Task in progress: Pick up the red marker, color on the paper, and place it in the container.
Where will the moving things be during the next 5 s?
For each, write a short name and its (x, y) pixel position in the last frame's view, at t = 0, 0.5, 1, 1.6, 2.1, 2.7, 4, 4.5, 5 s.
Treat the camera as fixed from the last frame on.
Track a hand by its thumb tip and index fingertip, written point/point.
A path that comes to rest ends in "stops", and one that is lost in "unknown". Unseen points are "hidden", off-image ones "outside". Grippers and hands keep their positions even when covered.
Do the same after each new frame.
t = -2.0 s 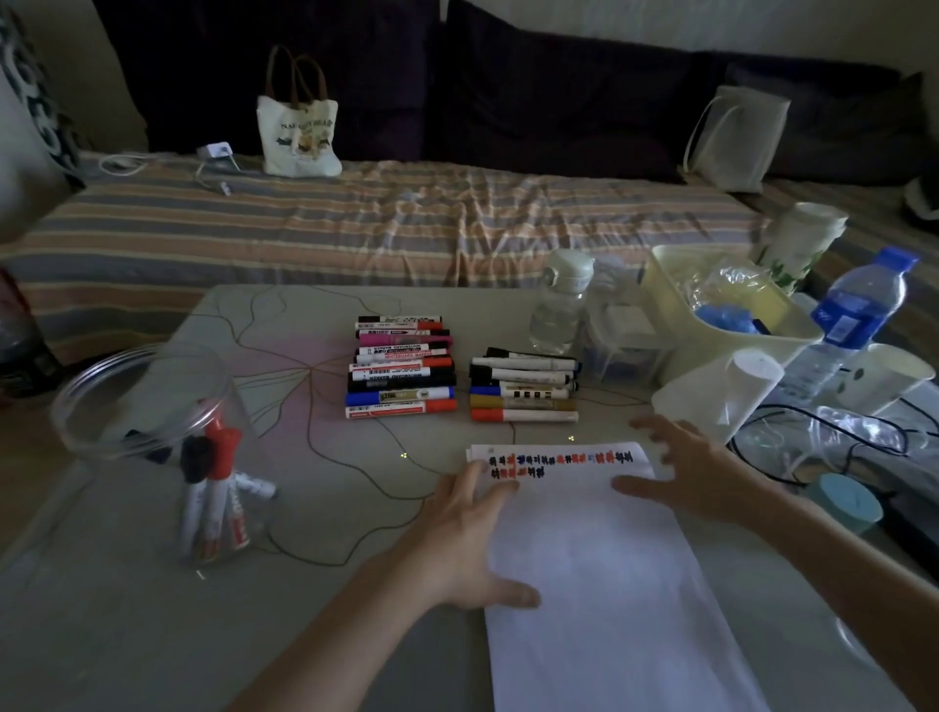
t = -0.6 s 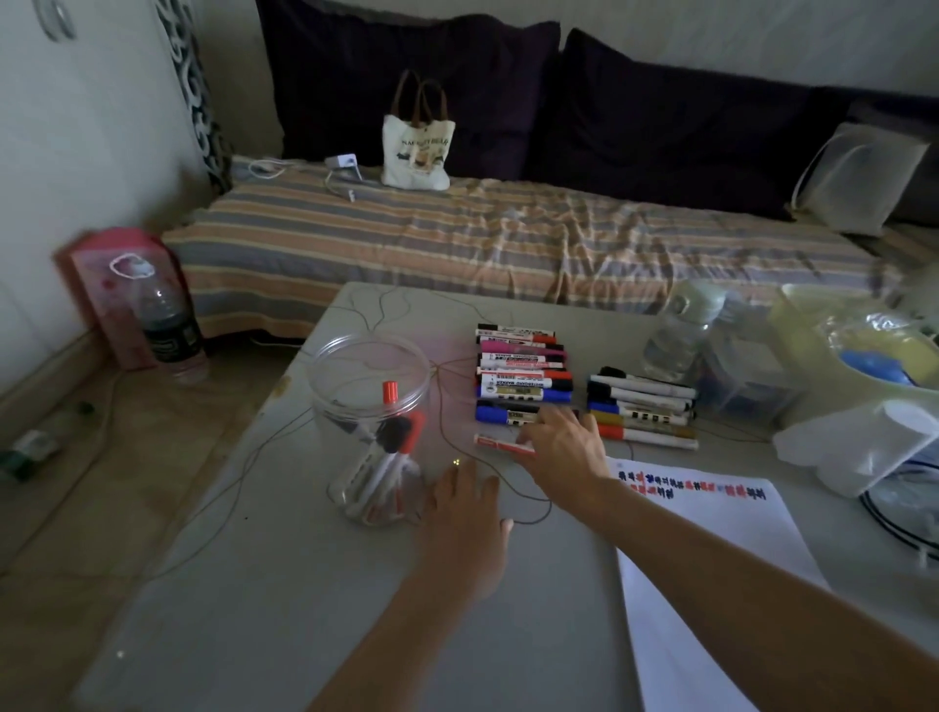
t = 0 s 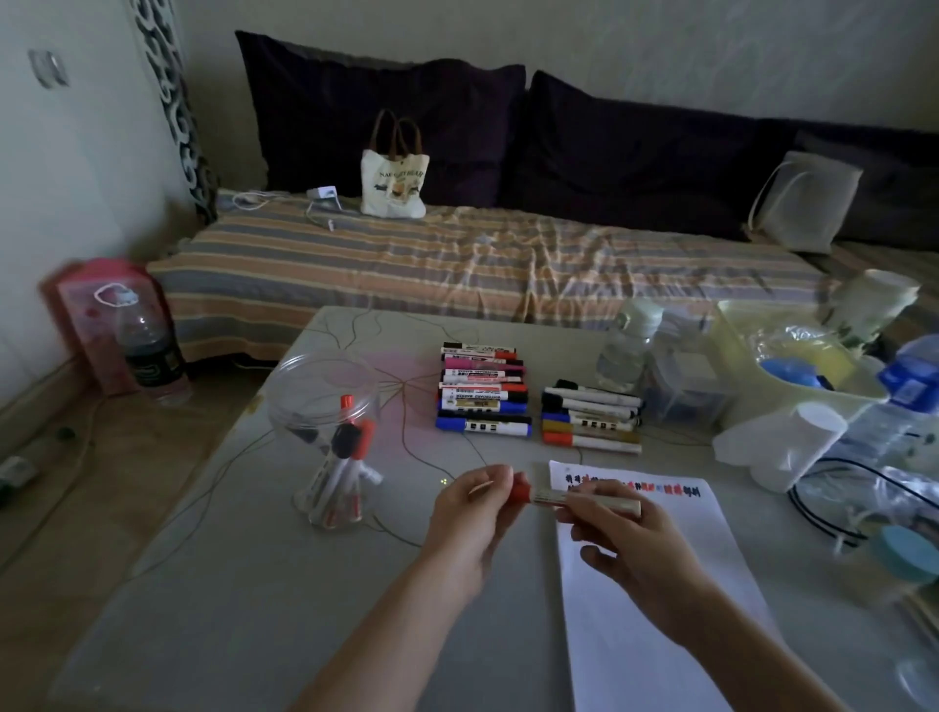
red-capped white marker: (572, 499) (577, 517) (585, 515) (586, 503) (634, 511) (698, 493) (668, 478) (667, 474) (690, 473)
left hand: (510, 475)/(514, 472) (564, 502)/(562, 500) (560, 491)/(556, 528) (556, 461)/(578, 469) (556, 491)/(545, 484) (581, 510)/(574, 472) (580, 515)/(572, 480) (580, 515)/(572, 480) (543, 491)/(545, 476)
right hand: (567, 500)/(563, 500) (577, 515)/(580, 537) (596, 518)/(588, 509) (591, 506)/(579, 513) (629, 515)/(607, 498) (648, 482)/(644, 484) (629, 487)/(630, 489) (630, 484)/(632, 493) (644, 474)/(641, 484)

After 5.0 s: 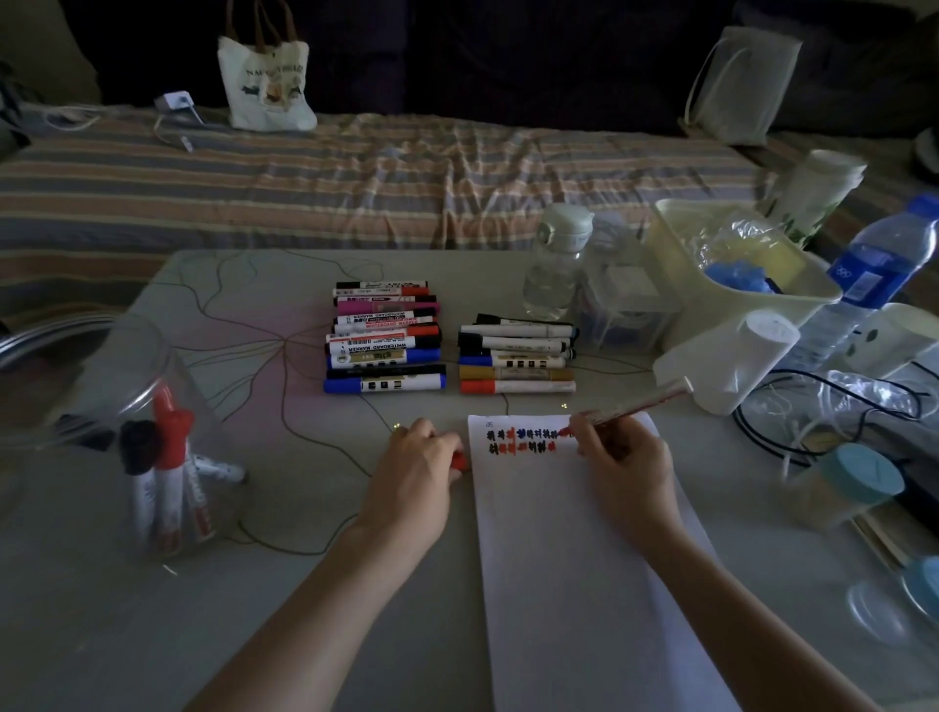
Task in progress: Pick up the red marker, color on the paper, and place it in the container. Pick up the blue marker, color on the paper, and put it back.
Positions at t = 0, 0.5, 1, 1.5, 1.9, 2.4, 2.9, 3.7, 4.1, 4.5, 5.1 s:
red-capped white marker: (631, 407) (592, 425) (531, 428) (514, 443) (505, 457) (395, 424) outside (104, 496) stops
blue-capped white marker with black lettering: (384, 383) (384, 383) (384, 383) (384, 383) (384, 383) (384, 383) (384, 383) (384, 383) (385, 396) (395, 397) (518, 466)
red marker cap: (459, 461) (421, 469) (411, 465) hidden hidden hidden hidden hidden hidden hidden hidden
left hand: (460, 457)/(462, 437) (413, 463)/(406, 447) (395, 463)/(401, 463) (411, 459)/(411, 453) (416, 466)/(406, 461) (312, 413)/(285, 395) outside (391, 509)/(376, 462) (398, 508)/(377, 458) (374, 464)/(367, 445) (486, 437)/(504, 425)
right hand: (578, 419)/(574, 432) (542, 426)/(525, 440) (470, 431)/(466, 453) (447, 447)/(448, 470) (437, 464)/(447, 481) (420, 507)/(424, 479) (246, 474)/(253, 433) (442, 431)/(422, 388) (392, 407)/(401, 372) (405, 414)/(409, 410) (522, 474)/(512, 503)

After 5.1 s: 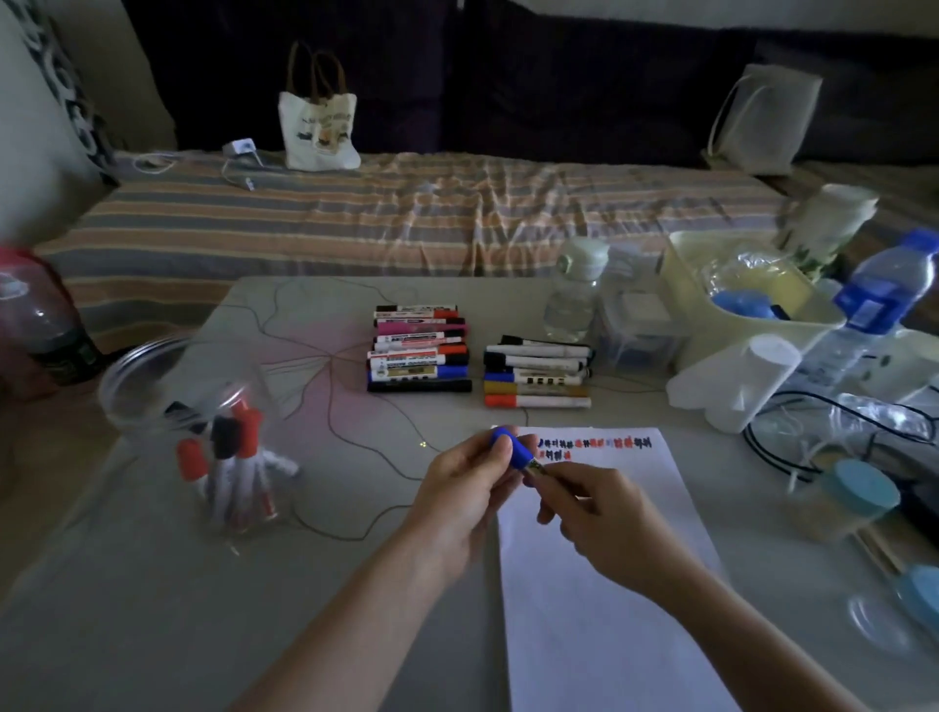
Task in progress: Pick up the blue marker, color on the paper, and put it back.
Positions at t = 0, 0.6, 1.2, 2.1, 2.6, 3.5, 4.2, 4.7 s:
blue-capped white marker with black lettering: (534, 468) (615, 477) (662, 416) (623, 428) (625, 427) (622, 419) (567, 430) (538, 427)
blue marker cap: hidden (498, 452) (505, 481) (503, 487) (503, 488) (508, 455) (462, 447) hidden
left hand: (507, 441)/(523, 431) (510, 450)/(511, 444) (516, 479)/(519, 457) (521, 490)/(520, 466) (522, 490)/(521, 465) (525, 452)/(519, 437) (447, 449)/(451, 439) (478, 442)/(485, 429)
right hand: (537, 473)/(528, 498) (595, 476)/(579, 459) (612, 425)/(611, 436) (587, 437)/(596, 466) (590, 439)/(595, 455) (584, 429)/(586, 432) (547, 420)/(530, 435) (529, 423)/(517, 443)

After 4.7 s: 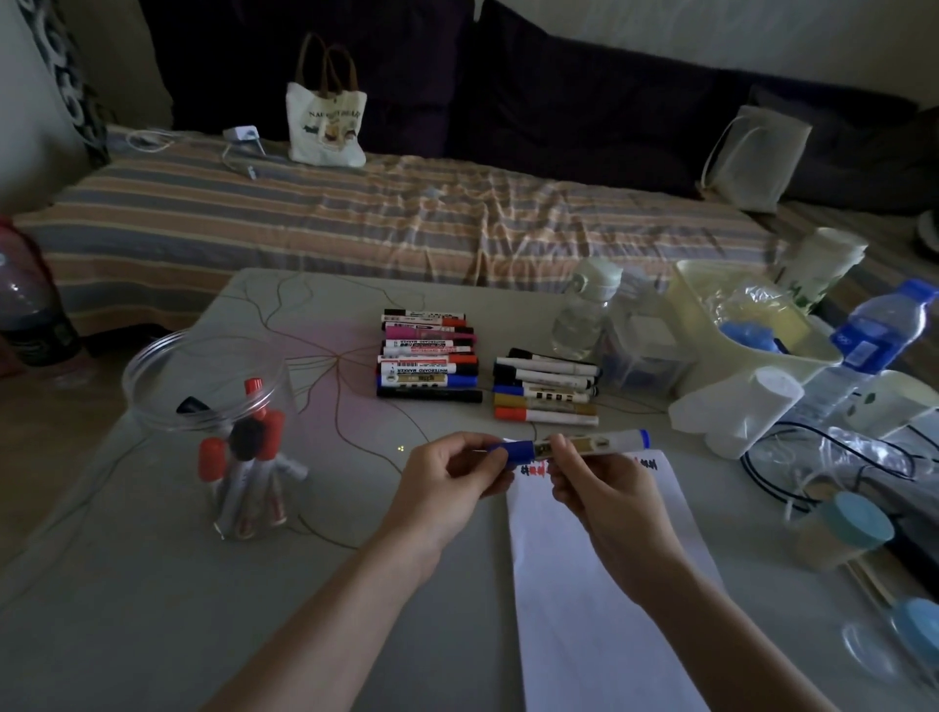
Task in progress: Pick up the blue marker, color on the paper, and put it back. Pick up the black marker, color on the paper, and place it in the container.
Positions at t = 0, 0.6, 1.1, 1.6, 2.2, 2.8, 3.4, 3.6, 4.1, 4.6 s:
blue-capped white marker with black lettering: (572, 446) (578, 447) (549, 437) (497, 425) (539, 429) stops
all-black marker: (428, 393) (428, 393) (428, 393) (428, 393) (420, 366) (529, 450) (576, 468) (602, 478) (635, 499) (658, 443)
black marker cap: hidden hidden hidden hidden hidden hidden hidden (455, 428) (510, 480) (514, 496)
left hand: (499, 456)/(506, 443) (501, 451)/(511, 431) (462, 460)/(450, 418) (425, 471)/(408, 436) (423, 461)/(409, 430) (488, 430)/(489, 424) (542, 432)/(545, 434) (458, 410)/(460, 418) (530, 481)/(527, 456) (533, 493)/(535, 473)
right hand: (558, 440)/(540, 460) (597, 427)/(568, 448) (579, 453)/(575, 443) (509, 405)/(495, 373) (424, 375)/(435, 374) (552, 477)/(548, 477) (568, 467)/(556, 463) (591, 482)/(584, 456) (632, 476)/(608, 447) (615, 446)/(609, 454)

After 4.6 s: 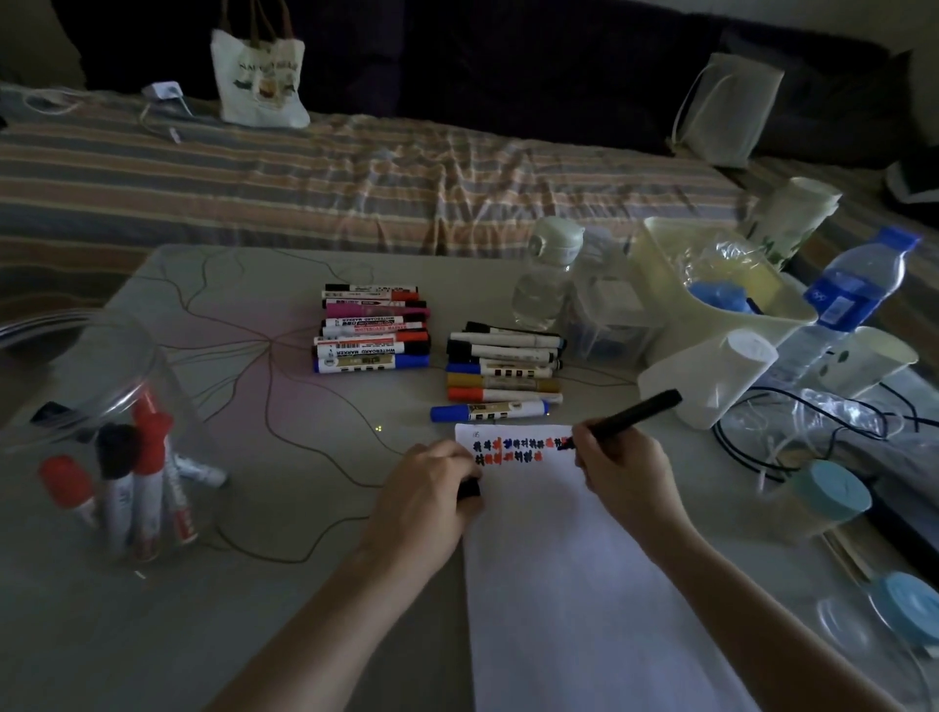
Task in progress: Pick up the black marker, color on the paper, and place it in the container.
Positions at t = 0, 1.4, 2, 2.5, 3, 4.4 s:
all-black marker: (624, 420) (594, 427) (602, 430) (603, 428) (621, 395) (536, 441)
left hand: (488, 483)/(491, 460) (486, 491)/(486, 463) (488, 491)/(487, 460) (486, 491)/(485, 460) (457, 453)/(456, 445) (438, 450)/(433, 442)
right hand: (577, 425)/(571, 434) (558, 441)/(558, 446) (563, 438)/(563, 450) (563, 441)/(563, 456) (569, 413)/(572, 414) (496, 441)/(482, 455)

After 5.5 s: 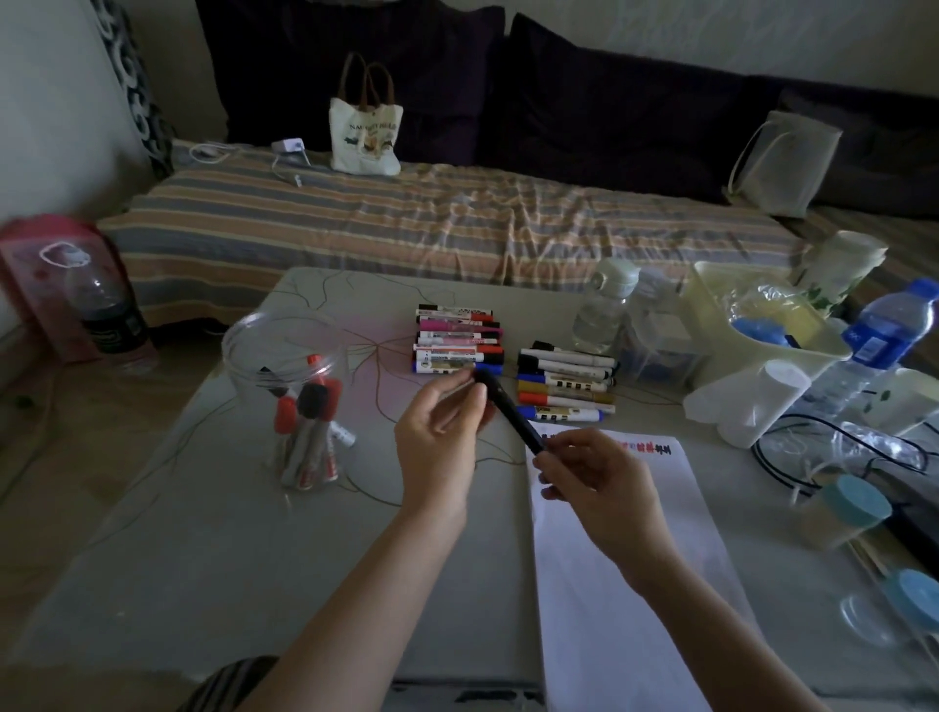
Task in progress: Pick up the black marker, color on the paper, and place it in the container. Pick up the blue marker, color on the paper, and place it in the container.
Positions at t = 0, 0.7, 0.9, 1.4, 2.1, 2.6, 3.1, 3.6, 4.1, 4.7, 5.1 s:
all-black marker: (515, 417) (254, 310) (265, 337) (288, 394) stops
blue-capped marker with gold and red label: (456, 367) (456, 367) (456, 367) (456, 367) (448, 382) (444, 388) (603, 442) (607, 465) (579, 451) (605, 450) (587, 451)
left hand: (483, 391)/(476, 377) (190, 257)/(161, 258) (261, 328)/(241, 335) (453, 470)/(449, 420) (448, 463)/(441, 438) (449, 459)/(442, 433) (540, 419)/(552, 426) (581, 431)/(587, 421) (550, 423)/(553, 422) (578, 409)/(596, 400) (560, 420)/(573, 428)
right hand: (542, 465)/(545, 450) (425, 450)/(416, 440) (456, 459)/(446, 450) (511, 429)/(503, 401) (447, 401)/(453, 367) (441, 391)/(438, 369) (602, 426)/(591, 434) (602, 454)/(594, 476) (579, 447)/(572, 443) (607, 435)/(581, 461) (584, 454)/(580, 457)

